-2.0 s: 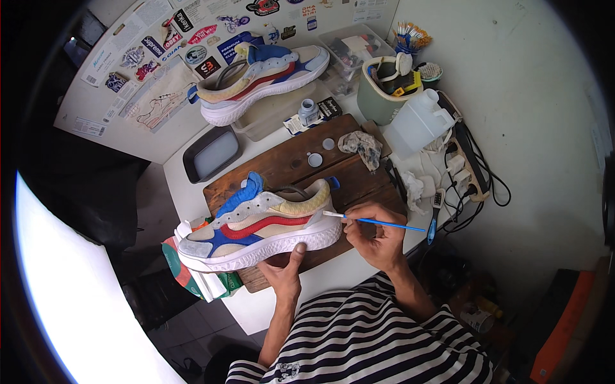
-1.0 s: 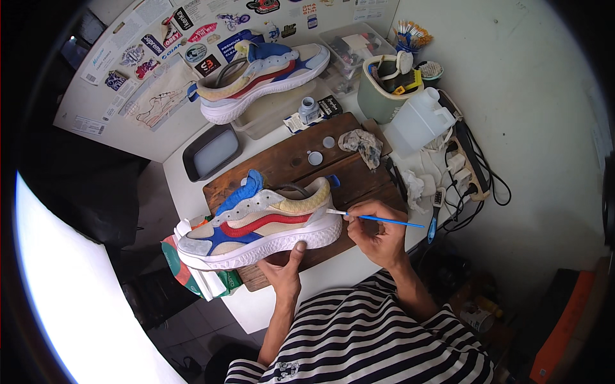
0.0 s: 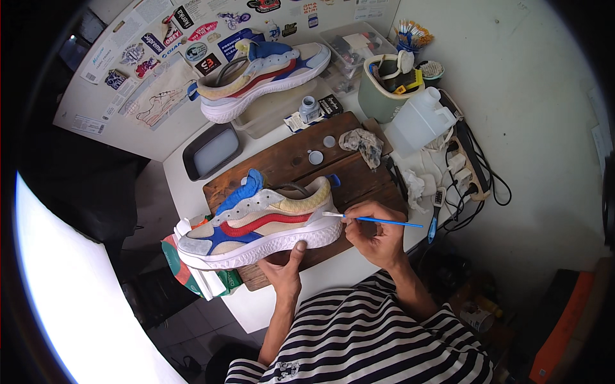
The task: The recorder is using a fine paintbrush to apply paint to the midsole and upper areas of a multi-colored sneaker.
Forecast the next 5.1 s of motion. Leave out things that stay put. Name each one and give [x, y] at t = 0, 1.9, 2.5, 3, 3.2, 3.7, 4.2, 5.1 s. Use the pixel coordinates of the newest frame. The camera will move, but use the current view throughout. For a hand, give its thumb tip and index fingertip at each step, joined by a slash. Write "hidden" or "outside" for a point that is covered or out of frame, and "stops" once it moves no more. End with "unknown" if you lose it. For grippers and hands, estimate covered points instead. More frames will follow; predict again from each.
multi-colored sneaker: [261, 225] [265, 240] [266, 238] [263, 234] stops
blue fine paintbrush: [373, 220] [343, 149] [358, 147] [382, 212] [378, 217] [378, 220] stops
left hand: [300, 243]/[271, 233] [302, 252]/[288, 245] [303, 251]/[290, 243] [295, 250]/[269, 239] stops
right hand: [347, 223]/[348, 215] [328, 160]/[329, 152] [342, 155]/[343, 148] [362, 219]/[362, 210] [355, 224]/[356, 215] [354, 225]/[355, 216] [349, 226]/[352, 218] [349, 226]/[354, 218]

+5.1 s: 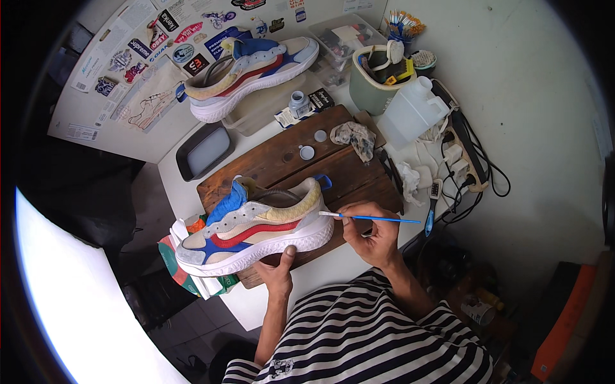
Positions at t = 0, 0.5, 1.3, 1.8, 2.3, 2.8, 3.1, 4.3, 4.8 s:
blue fine paintbrush: [370, 218] [361, 222] [359, 211] [367, 199] [357, 198] [364, 193] [360, 191] [356, 206] [361, 224]
right hand: [342, 221]/[347, 213] [333, 227]/[334, 219] [334, 225]/[333, 215] [343, 215]/[341, 206] [336, 216]/[333, 208] [343, 210]/[340, 203] [345, 209]/[339, 203] [332, 223]/[329, 215] [335, 227]/[338, 221]

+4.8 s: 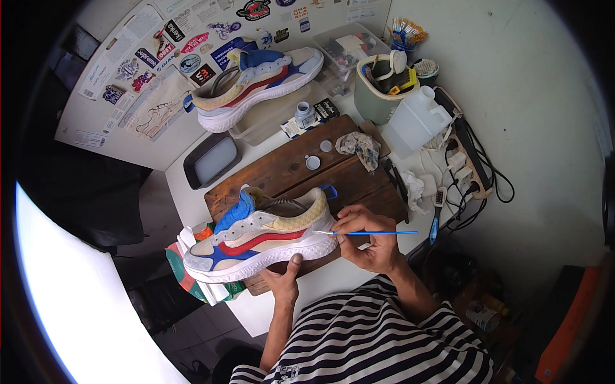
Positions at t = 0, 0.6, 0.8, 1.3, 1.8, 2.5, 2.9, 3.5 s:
multi-colored sneaker: [262, 238] [261, 238] [263, 238] [263, 237] [262, 237] [264, 250] stops
blue fine paintbrush: [366, 233] [366, 227] [375, 217] [369, 224] [372, 223] [413, 233] [394, 249] [381, 247]
left hand: [296, 256]/[268, 244] [296, 256]/[266, 243] [296, 256]/[267, 243] [296, 255]/[269, 245] [295, 255]/[266, 243] [276, 275]/[263, 244] stops
right hand: [340, 237]/[343, 231] [341, 234]/[343, 227] [350, 224]/[352, 218] [343, 230]/[345, 224] [347, 228]/[348, 223] [392, 237]/[397, 230] [355, 254]/[360, 246] [346, 255]/[348, 247]

